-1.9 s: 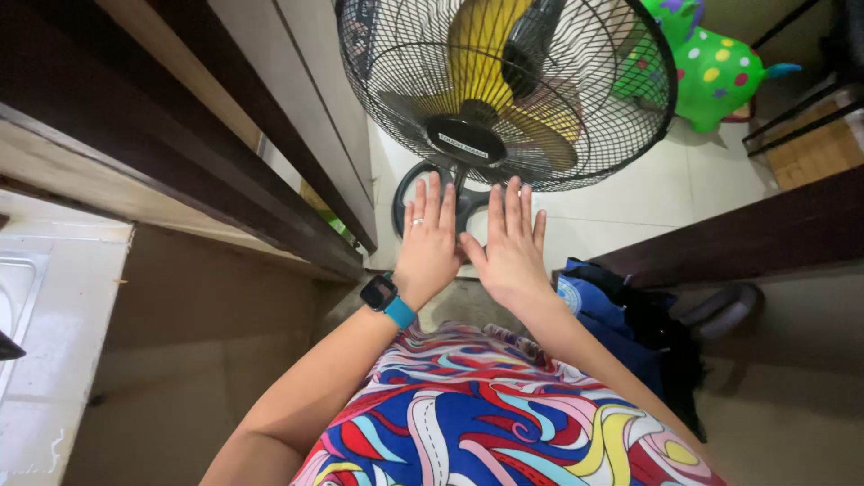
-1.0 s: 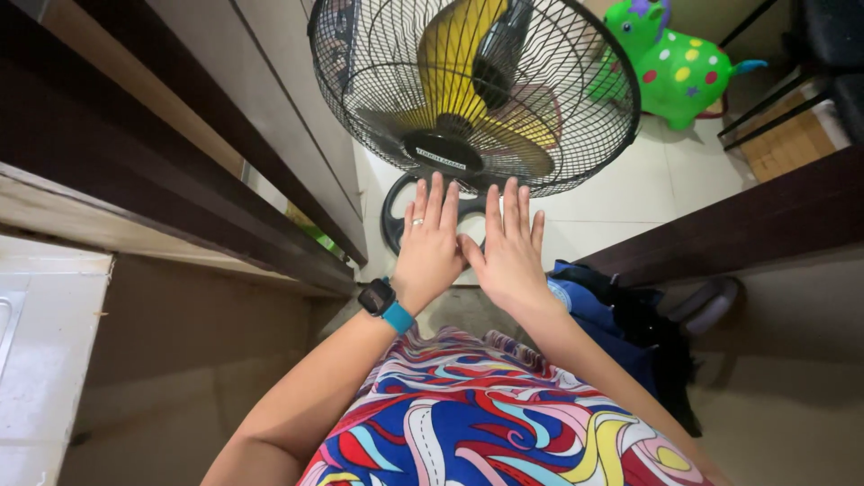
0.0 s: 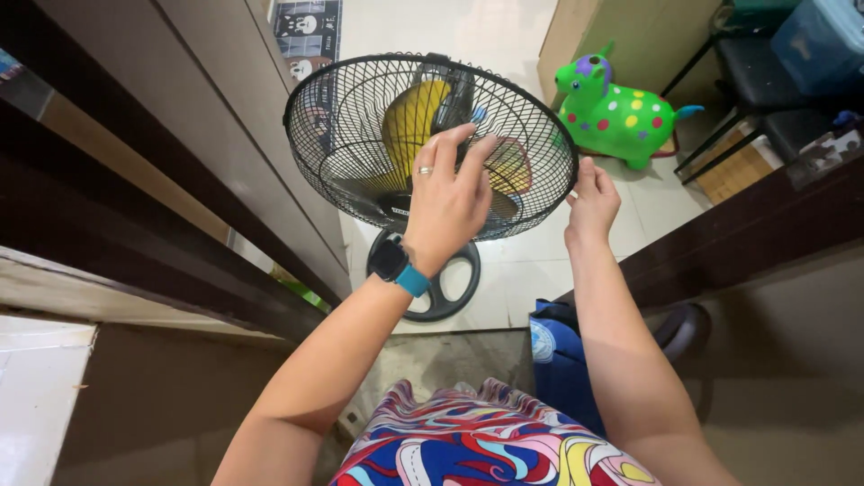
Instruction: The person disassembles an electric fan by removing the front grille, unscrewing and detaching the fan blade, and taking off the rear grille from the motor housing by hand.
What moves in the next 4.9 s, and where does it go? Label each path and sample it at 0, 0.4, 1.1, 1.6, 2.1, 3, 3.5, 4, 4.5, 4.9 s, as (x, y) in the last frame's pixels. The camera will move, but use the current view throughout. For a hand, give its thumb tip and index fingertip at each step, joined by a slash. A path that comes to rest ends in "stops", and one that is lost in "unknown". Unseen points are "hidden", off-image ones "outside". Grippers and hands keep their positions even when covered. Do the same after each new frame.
black wire front fan grille: (427, 155) (426, 161) (419, 166) (421, 172) (418, 167) (422, 181) (415, 163) (418, 165) (408, 173) (421, 182)
black stand fan with rear wire grille: (445, 128) (445, 134) (444, 147) (439, 150) (443, 146) (453, 151) (442, 138) (444, 141) (442, 148) (454, 152)
left hand: (479, 174)/(491, 136) (486, 179)/(507, 126) (525, 177)/(530, 125) (522, 179)/(530, 125) (520, 176)/(525, 125) (463, 141)/(461, 104) (392, 68)/(381, 50) (393, 76)/(379, 59) (384, 87)/(372, 72) (402, 91)/(392, 77)
right hand: (590, 161)/(577, 166) (583, 160)/(572, 171) (564, 207)/(572, 198) (563, 208)/(579, 203) (558, 212)/(573, 201) (528, 131)/(526, 114) (434, 68)/(429, 55) (425, 51)/(430, 68) (455, 99)/(437, 80) (452, 100)/(455, 80)

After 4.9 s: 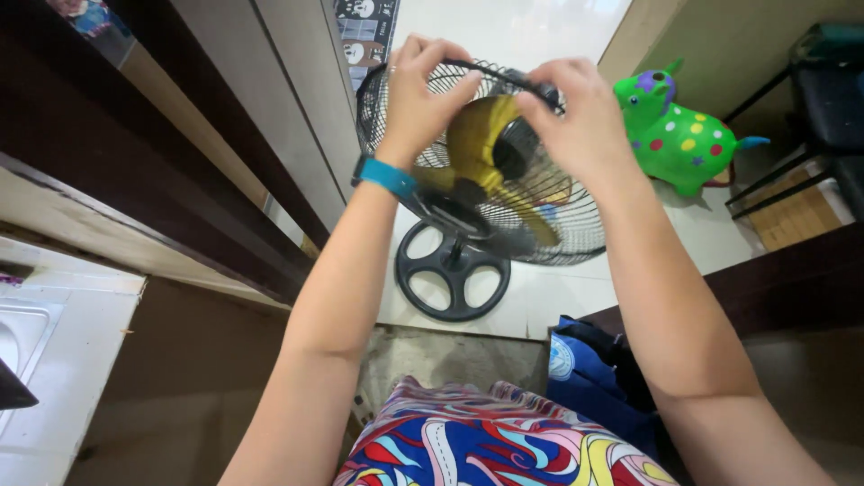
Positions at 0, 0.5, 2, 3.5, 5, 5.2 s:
black wire front fan grille: (479, 175) (480, 172) (513, 166) (489, 172) (499, 176) (501, 175)
left hand: (474, 80)/(465, 64) (331, 124)/(330, 98) (433, 108)/(411, 81) (356, 216)/(376, 222) (396, 200)/(413, 200) (394, 203)/(410, 207)
right hand: (525, 95)/(530, 75) (552, 78)/(543, 61) (563, 82)/(564, 59) (592, 171)/(632, 148) (581, 217)/(542, 212) (580, 216)/(541, 213)

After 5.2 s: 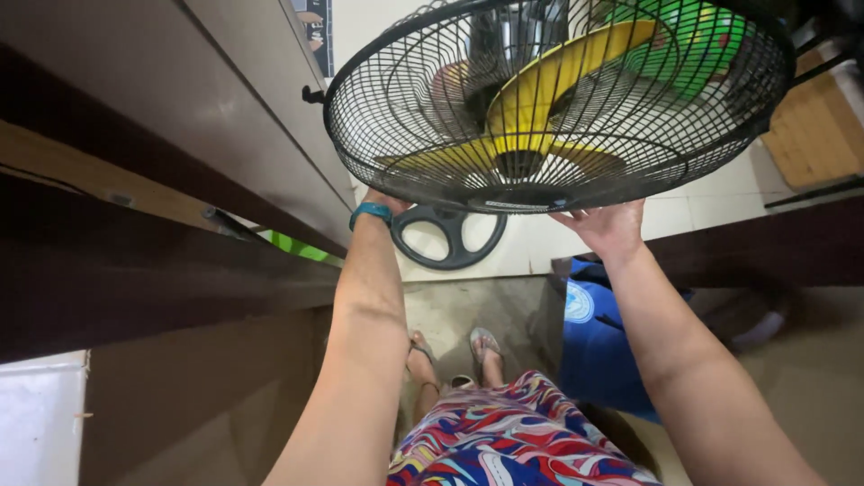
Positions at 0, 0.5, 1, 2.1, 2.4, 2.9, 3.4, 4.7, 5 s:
black wire front fan grille: (540, 121) (535, 117) (534, 108) (556, 106) (549, 109) (546, 100) (547, 156) outside outside
left hand: (397, 157)/(416, 159) (375, 164)/(388, 150) (376, 169)/(393, 159) (393, 164)/(408, 155) (389, 169)/(401, 162) (383, 159)/(401, 146) (366, 160)/(383, 139) outside outside
right hand: (640, 167)/(584, 162) (636, 173)/(593, 164) (647, 174)/(623, 164) (591, 162)/(586, 166) (591, 155)/(574, 157) (623, 154)/(597, 153) (699, 141)/(681, 132) (277, 242)/(240, 225) (141, 238)/(133, 178)

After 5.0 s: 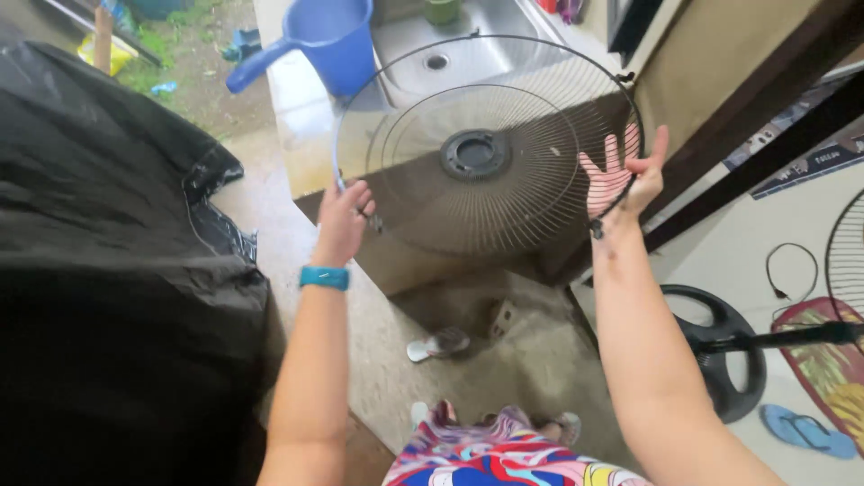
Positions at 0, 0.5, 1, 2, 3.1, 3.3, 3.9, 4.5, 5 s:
black wire front fan grille: (479, 151) (428, 51) (608, 184) stops
left hand: (357, 181)/(348, 168) (358, 145)/(337, 143) (388, 176)/(375, 170) (853, 252)/(856, 228) outside/(863, 229) outside outside outside outside
right hand: (636, 161)/(663, 125) (528, 126)/(570, 109) (464, 128)/(515, 126) outside outside outside outside outside outside

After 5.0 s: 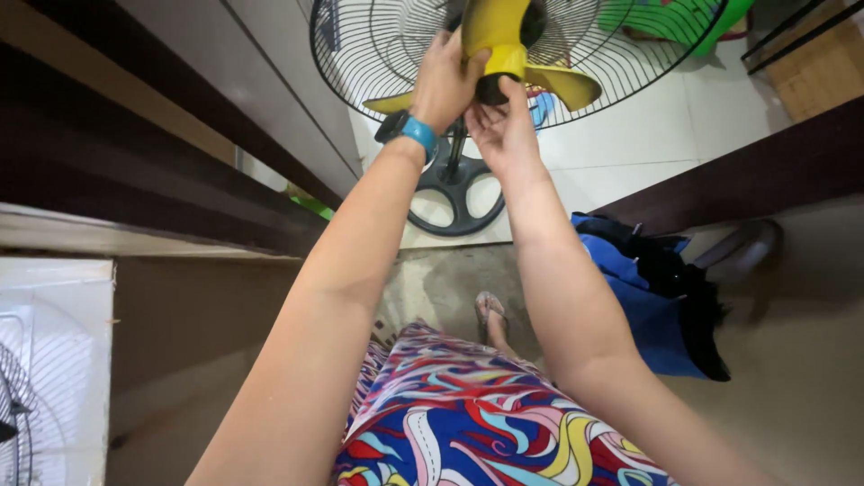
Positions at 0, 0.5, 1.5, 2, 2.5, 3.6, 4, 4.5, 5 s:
yellow three-blade fan propeller: (502, 62) (505, 56) (485, 93) (482, 89) (481, 87) (481, 89) (494, 77) stops
black blade locking cap: (493, 89) (507, 85) (493, 125) (492, 117) (496, 118) (492, 115) (502, 110) (514, 104) hidden
black stand fan with rear wire grille: (513, 24) (513, 24) (444, 64) (431, 63) (428, 65) (426, 68) (425, 64) (424, 67) (419, 67)
left hand: (484, 52)/(479, 17) (482, 50)/(474, 24) (482, 87)/(463, 89) (475, 86)/(463, 94) (478, 83)/(461, 93) (483, 86)/(463, 97) (490, 70)/(469, 69) (493, 65)/(478, 75) (500, 67)/(473, 74)
right hand: (508, 77)/(488, 79) (494, 70)/(514, 70) (500, 105)/(491, 115) (490, 97)/(496, 102) (492, 96)/(490, 115) (493, 101)/(493, 112) (532, 69)/(511, 59) (518, 83)/(513, 96) (521, 81)/(510, 92)

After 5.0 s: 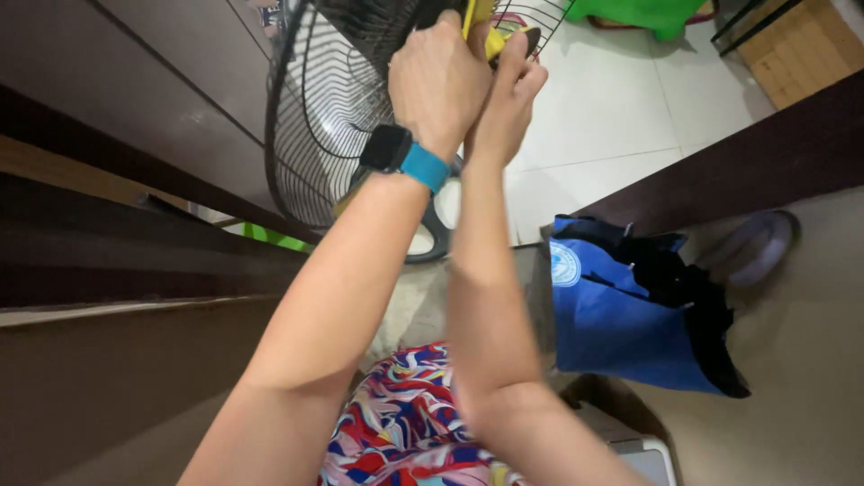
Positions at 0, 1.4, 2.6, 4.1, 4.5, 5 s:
yellow three-blade fan propeller: (486, 38) (486, 19) (456, 2) (465, 61) (482, 88) (497, 102)
black blade locking cap: hidden (496, 60) (505, 9) (496, 83) (496, 120) (507, 144)
black stand fan with rear wire grille: (385, 40) (388, 27) (349, 39) (381, 69) (381, 103) (392, 122)
left hand: (492, 25)/(457, 42) (480, 16)/(460, 34) outside/(451, 4) (470, 60)/(446, 71) (480, 90)/(463, 96) (491, 106)/(474, 99)
right hand: (521, 44)/(506, 66) (544, 103)/(503, 97) outside (496, 72)/(499, 77) (485, 130)/(511, 108) (500, 141)/(523, 102)

